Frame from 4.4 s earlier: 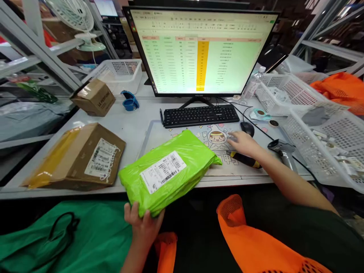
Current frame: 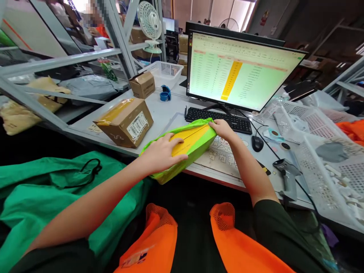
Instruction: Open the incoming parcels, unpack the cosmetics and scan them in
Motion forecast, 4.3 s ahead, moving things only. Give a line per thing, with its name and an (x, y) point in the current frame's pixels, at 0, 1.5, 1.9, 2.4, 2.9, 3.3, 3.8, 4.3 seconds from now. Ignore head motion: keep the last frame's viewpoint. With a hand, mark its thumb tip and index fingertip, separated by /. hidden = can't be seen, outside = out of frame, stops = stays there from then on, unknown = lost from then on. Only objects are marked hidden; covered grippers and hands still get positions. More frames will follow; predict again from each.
green plastic mailer bag: (185, 155) (181, 132) (164, 140) (170, 135) (167, 175) (167, 164) (154, 149) (178, 144)
yellow box base: (192, 143) (189, 148) (188, 154) (173, 159) (188, 159) (195, 150) (201, 156) (226, 138)
yellow box lid: (188, 134) (188, 137) (187, 142) (173, 144) (184, 145) (192, 138) (194, 140) (220, 114)
left hand: (187, 155)/(182, 141) (178, 159)/(180, 138) (172, 167)/(179, 146) (159, 140)/(160, 138) (150, 153)/(150, 163) (162, 161)/(162, 159) (160, 163)/(162, 158) (162, 139)/(158, 135)
right hand: (206, 121)/(214, 128) (206, 126)/(208, 129) (201, 141)/(204, 143) (184, 170)/(172, 141) (197, 169)/(185, 148) (198, 161)/(191, 141) (209, 163)/(198, 144) (230, 163)/(239, 139)

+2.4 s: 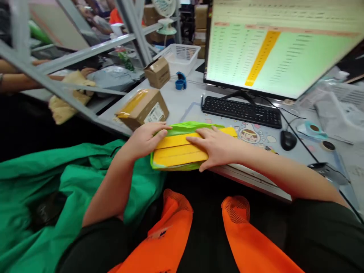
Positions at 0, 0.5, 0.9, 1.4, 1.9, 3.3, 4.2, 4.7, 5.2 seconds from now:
green plastic mailer bag: (185, 130) (183, 172) (184, 162) (171, 143) (193, 138) (184, 119) stops
yellow box base: (188, 156) (203, 156) (211, 146) (217, 153) (249, 134) (222, 155) (230, 146) (229, 152) (229, 152)
yellow box lid: (188, 140) (187, 144) (195, 136) (186, 140) (220, 110) (230, 137) (284, 88) (212, 72) (217, 103)
left hand: (174, 136)/(175, 132) (165, 148)/(165, 156) (177, 158)/(177, 154) (175, 158)/(177, 152) (177, 132)/(173, 128) (199, 145)/(194, 148) (198, 146)/(203, 139) (201, 116)/(183, 89) unknown
right hand: (199, 167)/(186, 136) (213, 167)/(200, 144) (215, 158)/(207, 136) (226, 162)/(215, 141) (252, 165)/(270, 140) (242, 163)/(269, 152) (296, 142)/(301, 137) (247, 121)/(243, 114) (242, 137)/(247, 128)

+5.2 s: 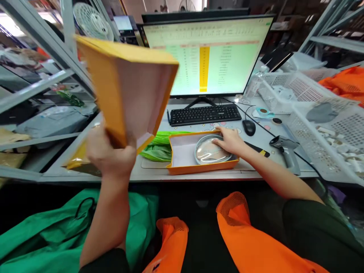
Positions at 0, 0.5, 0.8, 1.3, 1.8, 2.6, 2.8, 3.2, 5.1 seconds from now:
yellow box lid: (172, 118) (185, 132) (187, 132) (197, 141) (216, 145) (195, 149) stops
clear oval zip pouch: (213, 149) (211, 149) (206, 153) (240, 154) (264, 155) (259, 153) (234, 148) (213, 189) (229, 260)
beige bra cups: (212, 151) (209, 150) (205, 155) (238, 157) (264, 158) (248, 153) (228, 148) (206, 183) (231, 257)
right hand: (213, 139)/(215, 129) (211, 143)/(219, 140) (207, 156)/(211, 147) unknown

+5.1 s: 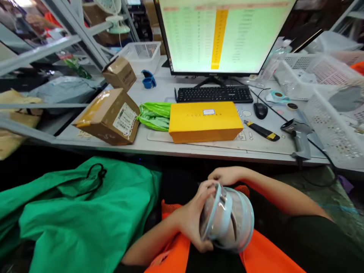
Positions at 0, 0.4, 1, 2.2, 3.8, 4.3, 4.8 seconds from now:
clear oval zip pouch: (226, 218) (181, 168) (142, 157) (144, 115) (189, 160) (192, 156) (202, 198)
beige bra cups: (227, 219) (183, 171) (197, 138) (204, 131) (198, 160) (188, 157) (202, 199)
left hand: outside/(212, 189) (196, 200)/(161, 158) (167, 168)/(125, 147) (196, 122)/(190, 111) (189, 184)/(182, 166) (189, 180)/(169, 156) (181, 205)/(188, 179)
right hand: (205, 180)/(206, 175) (210, 189)/(197, 188) (200, 137)/(202, 134) (205, 150)/(207, 139) (204, 159)/(207, 140) (205, 169)/(200, 157) (210, 187)/(203, 172)

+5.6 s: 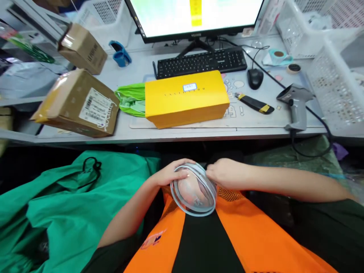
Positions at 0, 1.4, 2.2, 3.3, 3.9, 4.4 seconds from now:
clear oval zip pouch: (193, 189) (240, 145) hidden hidden hidden hidden
beige bra cups: (192, 189) (231, 144) hidden hidden hidden hidden
black computer mouse: (255, 77) (255, 77) (252, 69) (252, 78) stops
left hand: (190, 175)/(192, 164) (200, 152)/(201, 141) (144, 72)/(146, 72) (176, 81)/(174, 72) stops
right hand: (211, 179)/(213, 180) (258, 155)/(261, 139) (243, 72)/(250, 63) (248, 79)/(253, 73) (248, 79)/(253, 73) (246, 79)/(248, 73)

